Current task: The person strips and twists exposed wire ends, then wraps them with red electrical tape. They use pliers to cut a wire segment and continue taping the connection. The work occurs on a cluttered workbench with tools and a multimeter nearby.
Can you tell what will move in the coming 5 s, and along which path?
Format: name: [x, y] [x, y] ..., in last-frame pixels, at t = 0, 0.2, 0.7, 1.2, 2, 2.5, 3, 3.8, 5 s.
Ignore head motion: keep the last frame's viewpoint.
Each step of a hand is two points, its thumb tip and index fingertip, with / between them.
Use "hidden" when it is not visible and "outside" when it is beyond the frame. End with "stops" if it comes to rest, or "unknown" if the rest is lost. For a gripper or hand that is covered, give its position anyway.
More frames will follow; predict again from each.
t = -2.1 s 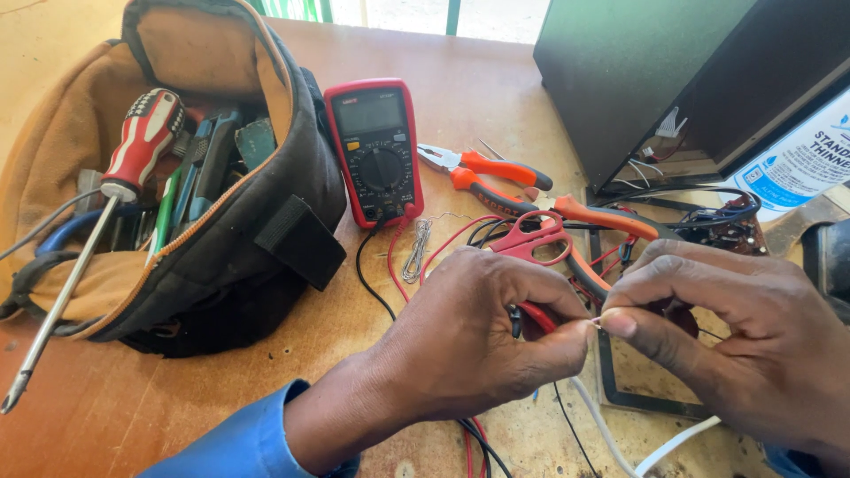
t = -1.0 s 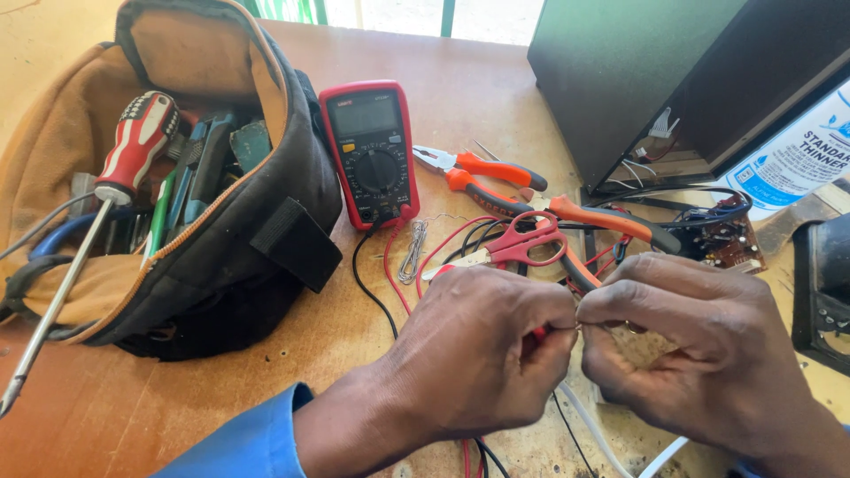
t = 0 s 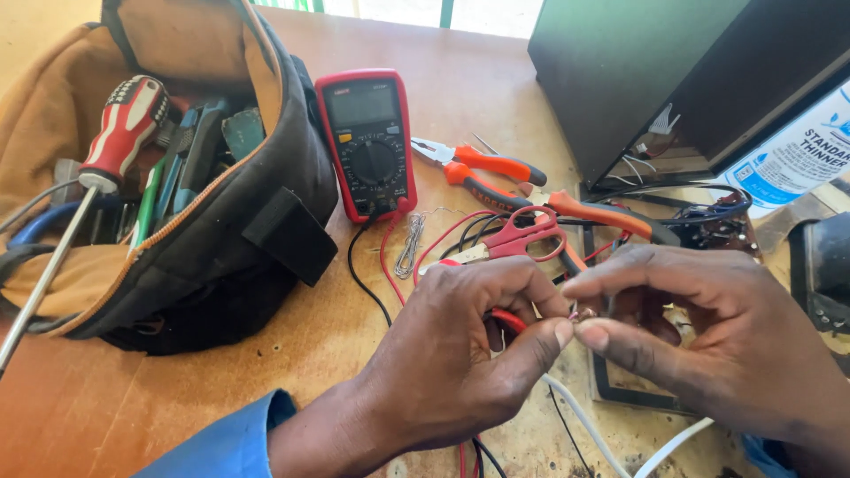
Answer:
spliced black and white power cord: [515, 321] [512, 321] [507, 320] [505, 322] [562, 399] [502, 320] [511, 312] [540, 367] [499, 300]
left hand: [559, 328]/[560, 333] [560, 326]/[549, 341] [543, 328]/[550, 349] [543, 329]/[546, 350] [569, 345]/[534, 347] [549, 337]/[536, 352] [533, 315]/[522, 328] [534, 308]/[537, 314] [538, 303]/[537, 305]
right hand: [581, 334]/[562, 297] [580, 338]/[569, 327] [582, 324]/[574, 301] [582, 326]/[568, 308] [579, 337]/[576, 343] [573, 349]/[575, 292] [598, 265]/[614, 334] [610, 285]/[632, 349] [563, 312]/[563, 297]

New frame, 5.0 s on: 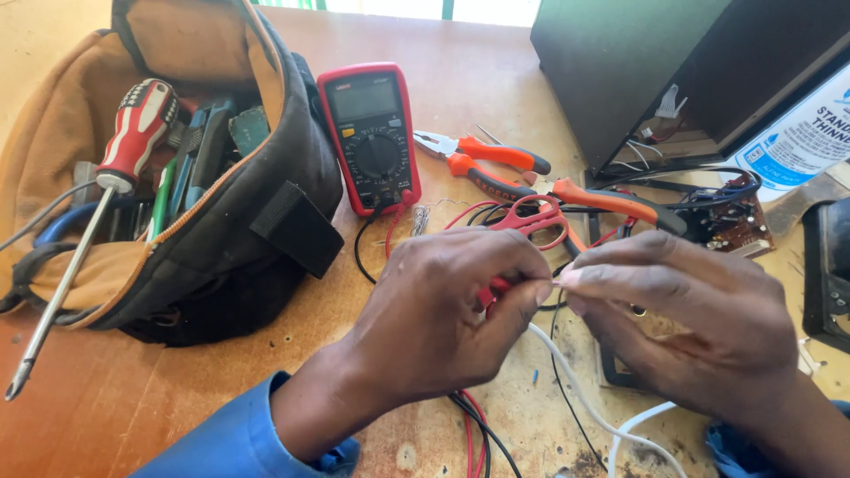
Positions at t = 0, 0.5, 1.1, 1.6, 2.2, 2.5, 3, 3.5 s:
spliced black and white power cord: [502, 287] [501, 296] [532, 304] [526, 304] [539, 291] [579, 287] [605, 276] [584, 296]
bundle of solder wire: [420, 220] [420, 220] hidden hidden [492, 331] [530, 339] [538, 333] [537, 345]
left hand: [541, 288]/[540, 290] [545, 297]/[543, 299] [437, 212]/[419, 224] [433, 212]/[435, 216] [576, 241]/[565, 302] [603, 307]/[592, 348] [611, 296]/[626, 256] [599, 314]/[585, 345]
right hand: [568, 298]/[567, 282] [583, 304]/[574, 282] [608, 271]/[602, 280] [599, 269]/[596, 279] [594, 254]/[605, 272] [607, 238]/[590, 275] [620, 242]/[614, 282] [722, 213]/[703, 265]

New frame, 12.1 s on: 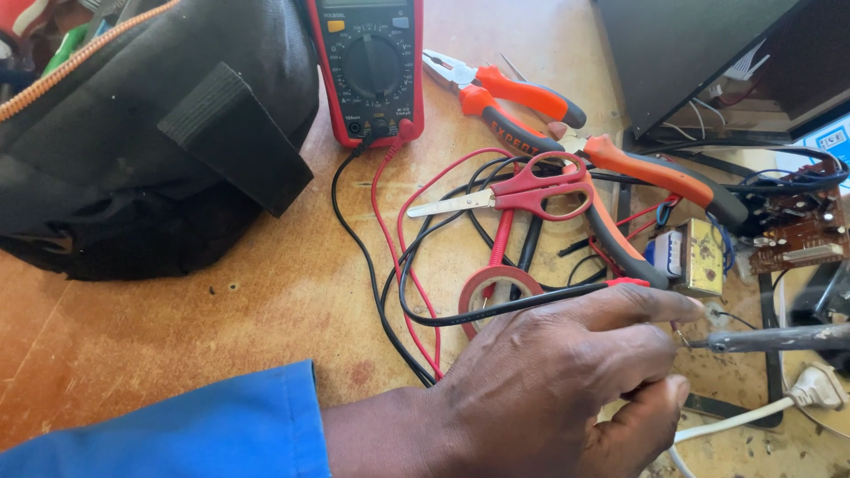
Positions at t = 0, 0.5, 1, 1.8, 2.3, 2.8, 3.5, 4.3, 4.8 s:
spliced black and white power cord: [627, 283] [627, 279] [675, 335] [724, 380] [684, 334] [684, 334] [622, 298] [631, 246] [636, 247]
bundle of solder wire: [669, 348] [682, 327] [630, 431] [670, 464] [736, 467] hidden hidden hidden hidden
orange-handled side cutters: [619, 167] [619, 167] [619, 167] [619, 167] [619, 167] [619, 167] [601, 166] [765, 262] [748, 273]
left hand: [671, 376]/[652, 393] [678, 383]/[631, 403] [699, 418]/[667, 427] [756, 461]/[699, 456] [809, 469]/[747, 461] [652, 232]/[706, 244] [611, 285]/[617, 273] [600, 243]/[605, 240] [619, 237]/[612, 238]

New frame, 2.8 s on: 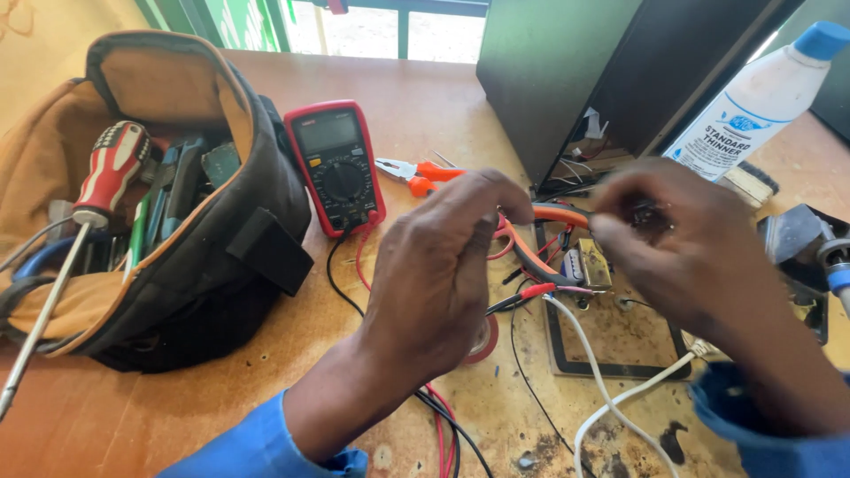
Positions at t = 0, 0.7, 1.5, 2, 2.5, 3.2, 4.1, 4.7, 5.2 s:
spliced black and white power cord: [539, 289] [523, 289] [506, 246] [509, 245] [511, 252] [509, 254] [500, 254] [513, 271] [520, 260]
orange-handled side cutters: [534, 218] [504, 199] [639, 244] [635, 256] [634, 262] [636, 263] [624, 237] [387, 164] [218, 170]
left hand: [491, 227]/[526, 228] [515, 281]/[516, 271] [489, 249]/[492, 246] [499, 242]/[497, 244] [502, 247]/[499, 248] [504, 248]/[498, 248] [489, 250]/[487, 247] [498, 281]/[500, 277] [509, 240]/[507, 257]
right hand: [596, 227]/[598, 221] [507, 232]/[525, 247] [629, 286]/[617, 264] [628, 291]/[616, 275] [623, 299]/[612, 272] [624, 302]/[610, 277] [593, 260]/[600, 254] [380, 207]/[347, 165] [503, 159]/[497, 153]

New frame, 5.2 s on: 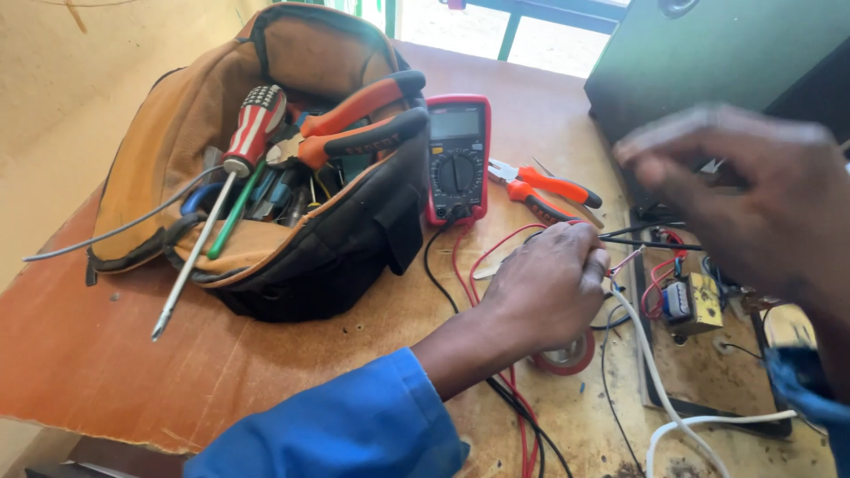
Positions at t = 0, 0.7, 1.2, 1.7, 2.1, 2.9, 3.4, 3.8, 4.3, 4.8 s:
spliced black and white power cord: [610, 274] [611, 266] [624, 282] [605, 287] [615, 294] [601, 257] [570, 265] [599, 249] [630, 280] [635, 279]
red electrical tape roll: [563, 349] [563, 349] [563, 349] [563, 349] [563, 349] [564, 344] [592, 342] [620, 302] [645, 299] [648, 305]
left hand: [602, 251]/[592, 268] [648, 279]/[628, 277] [619, 288]/[593, 300] [542, 249]/[496, 259] [624, 291]/[600, 266] [576, 270]/[569, 282] [583, 276]/[568, 272] [639, 246]/[636, 246] [643, 304]/[665, 262] [647, 303]/[682, 263]
right hand: [634, 167]/[621, 160] [635, 290]/[645, 275] [636, 291]/[634, 284] [628, 301]/[626, 296] [630, 303]/[623, 296] [623, 363]/[576, 355] [608, 380]/[612, 374] [621, 335]/[634, 341] [632, 332]/[649, 331] [628, 339]/[640, 321]

